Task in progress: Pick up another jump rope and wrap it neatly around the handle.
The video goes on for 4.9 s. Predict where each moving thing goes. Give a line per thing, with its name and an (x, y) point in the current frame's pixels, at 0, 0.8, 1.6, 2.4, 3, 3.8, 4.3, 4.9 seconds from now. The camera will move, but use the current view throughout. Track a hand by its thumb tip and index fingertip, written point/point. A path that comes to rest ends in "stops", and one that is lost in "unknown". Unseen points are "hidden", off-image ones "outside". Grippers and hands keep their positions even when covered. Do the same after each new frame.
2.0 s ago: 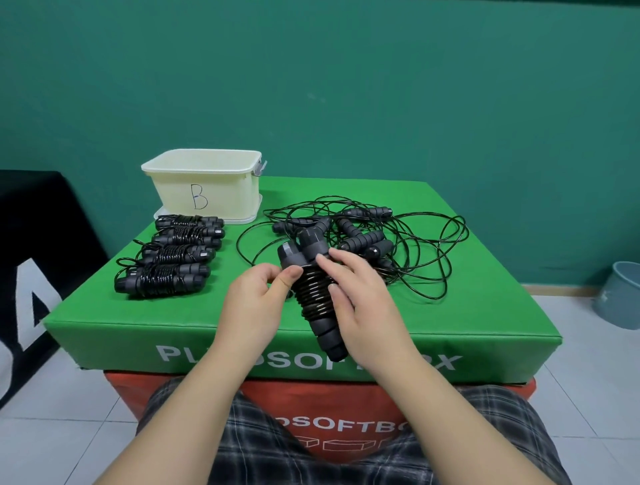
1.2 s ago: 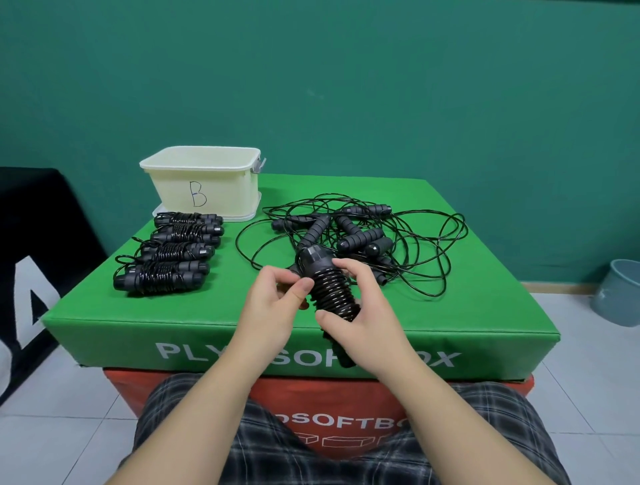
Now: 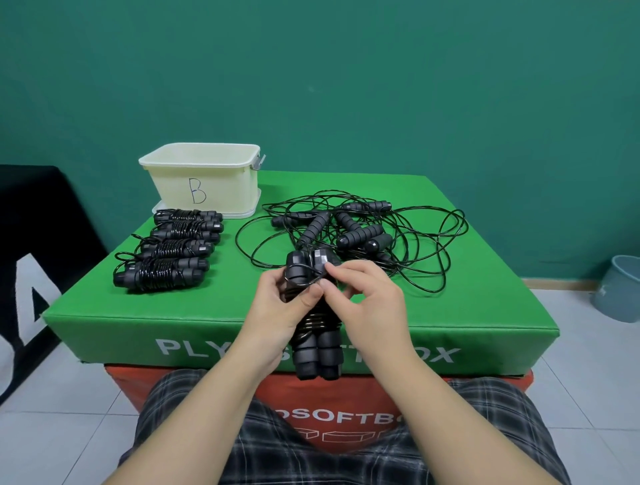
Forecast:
black jump rope with foam handles: (315, 314) (321, 323) (329, 329) (322, 321) (320, 322) (318, 328) (319, 330) (323, 330)
left hand: (333, 284)/(303, 270) (338, 298)/(320, 271) (345, 304)/(314, 264) (331, 302)/(314, 268) (319, 289)/(304, 245) (323, 299)/(285, 273) (325, 291)/(313, 271) (325, 287)/(319, 265)
right hand: (320, 281)/(322, 263) (347, 270)/(351, 249) (339, 271)/(344, 232) (338, 266)/(341, 236) (336, 279)/(332, 244) (330, 286)/(316, 271) (331, 286)/(327, 268) (339, 283)/(329, 268)

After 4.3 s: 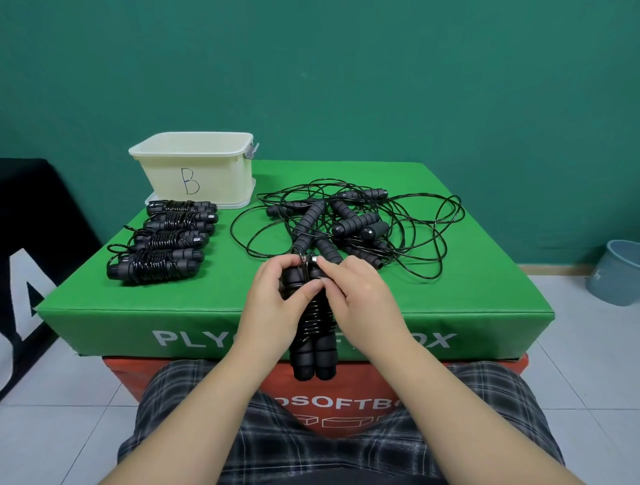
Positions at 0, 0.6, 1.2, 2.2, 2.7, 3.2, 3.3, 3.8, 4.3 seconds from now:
black jump rope with foam handles: (314, 317) (318, 316) (327, 320) (330, 313) (330, 307) (325, 291) (325, 291) (320, 286) (322, 285)
left hand: (320, 279)/(307, 258) (319, 274)/(313, 252) (318, 276)/(308, 267) (318, 264)/(313, 259) (315, 270)/(302, 267) (300, 265)/(286, 261) (299, 265)/(286, 263) (292, 256)/(292, 253) (296, 250)/(297, 265)
right hand: (326, 273)/(321, 256) (334, 270)/(323, 255) (333, 272)/(327, 257) (333, 263)/(322, 255) (319, 270)/(330, 241) (315, 304)/(321, 240) (314, 303)/(320, 236) (314, 290)/(317, 240) (314, 281)/(321, 237)

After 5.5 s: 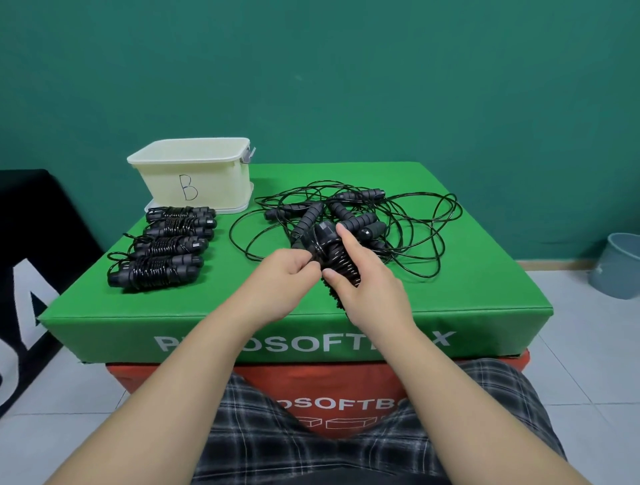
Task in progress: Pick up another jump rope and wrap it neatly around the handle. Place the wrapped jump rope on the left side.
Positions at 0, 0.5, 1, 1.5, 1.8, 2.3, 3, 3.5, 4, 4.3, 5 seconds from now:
black jump rope with foam handles: (336, 262) (335, 268) (330, 266) (317, 270) (302, 272) (250, 244) (186, 204) (179, 208) (174, 202) stops
left hand: (322, 264)/(306, 279) (310, 245)/(296, 280) (330, 258)/(306, 286) (292, 262)/(281, 292) (259, 265)/(271, 274) (237, 235)/(247, 240) (171, 184)/(162, 200) (166, 198)/(164, 219) (218, 214)/(187, 206) (290, 233)/(252, 214) (307, 220)/(292, 210)
right hand: (323, 268)/(337, 221) (321, 276)/(336, 224) (327, 274)/(320, 227) (301, 278)/(329, 254) (289, 271)/(305, 260) (267, 234)/(268, 222) (276, 238)/(271, 227) (281, 235)/(273, 224) (310, 224)/(300, 220) (325, 244)/(329, 222) (332, 259)/(341, 236)

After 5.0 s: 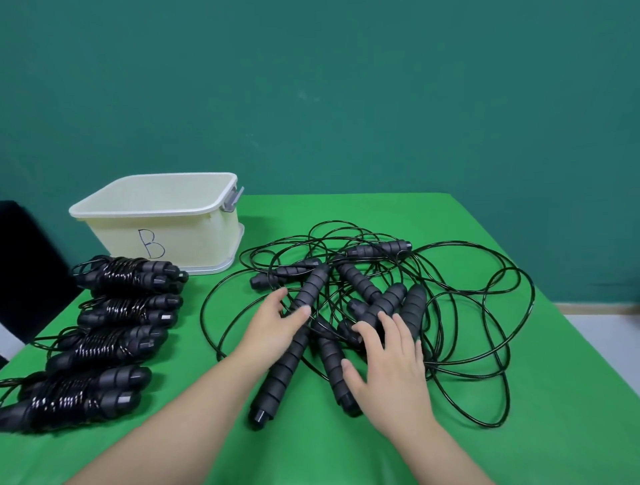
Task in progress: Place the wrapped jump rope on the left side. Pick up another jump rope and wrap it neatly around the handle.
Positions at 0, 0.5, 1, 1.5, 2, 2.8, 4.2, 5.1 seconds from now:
black jump rope with foam handles: (396, 308) (396, 308) (395, 317) (400, 284) (422, 261) (407, 332) (320, 444) (369, 445)
left hand: (307, 304)/(286, 282) (282, 257)/(298, 261) (259, 160)/(286, 171) (208, 192)/(232, 201) (200, 242)/(183, 218) (319, 368)/(313, 310) outside/(265, 435) outside
right hand: (343, 368)/(355, 332) (361, 354)/(368, 337) (359, 315)/(403, 308) (398, 319)/(420, 279) (418, 314)/(446, 259) outside/(460, 369) outside/(343, 458) outside/(420, 443)

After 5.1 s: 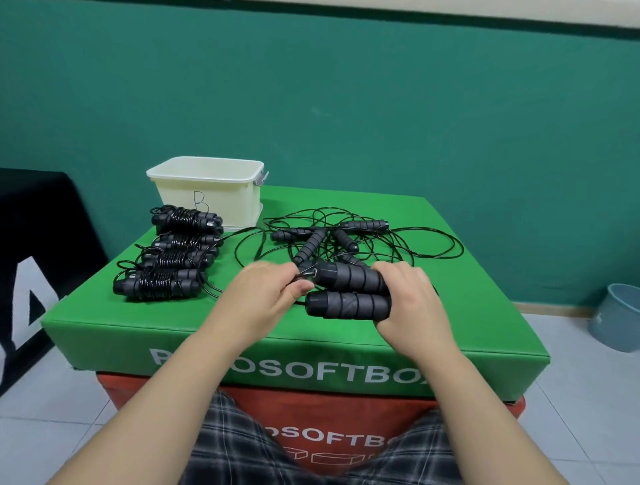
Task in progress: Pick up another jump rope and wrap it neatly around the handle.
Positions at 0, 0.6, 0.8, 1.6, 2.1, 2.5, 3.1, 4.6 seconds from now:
black jump rope with foam handles: (348, 291) (375, 276) (372, 270) (356, 257) (368, 260) (341, 291) (295, 342) (319, 264)
left hand: (311, 277)/(290, 291) (304, 282)/(296, 285) (307, 287)/(292, 296) (332, 325)/(342, 308) (297, 304)/(302, 296) (267, 260)/(238, 282) (317, 253)/(298, 285) (320, 301)/(318, 315)
right hand: (388, 310)/(373, 274) (392, 307)/(382, 277) (377, 305)/(378, 279) (327, 293)/(352, 276) (359, 298)/(365, 283) (351, 325)/(358, 292) (338, 351)/(332, 318) (318, 299)/(325, 292)

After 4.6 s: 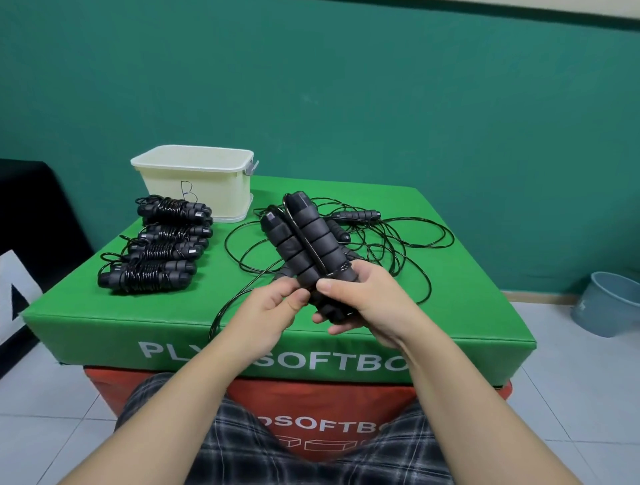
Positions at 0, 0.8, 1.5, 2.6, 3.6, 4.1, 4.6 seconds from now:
left hand: (311, 290)/(310, 305) (313, 280)/(315, 282) (308, 265)/(288, 298) (291, 281)/(291, 286) (301, 271)/(282, 295) (302, 285)/(310, 289) (307, 275)/(307, 288)
right hand: (309, 288)/(317, 281) (307, 291)/(321, 264) (333, 273)/(316, 274) (316, 285)/(333, 249) (309, 283)/(321, 248) (308, 297)/(335, 251) (324, 278)/(316, 277)

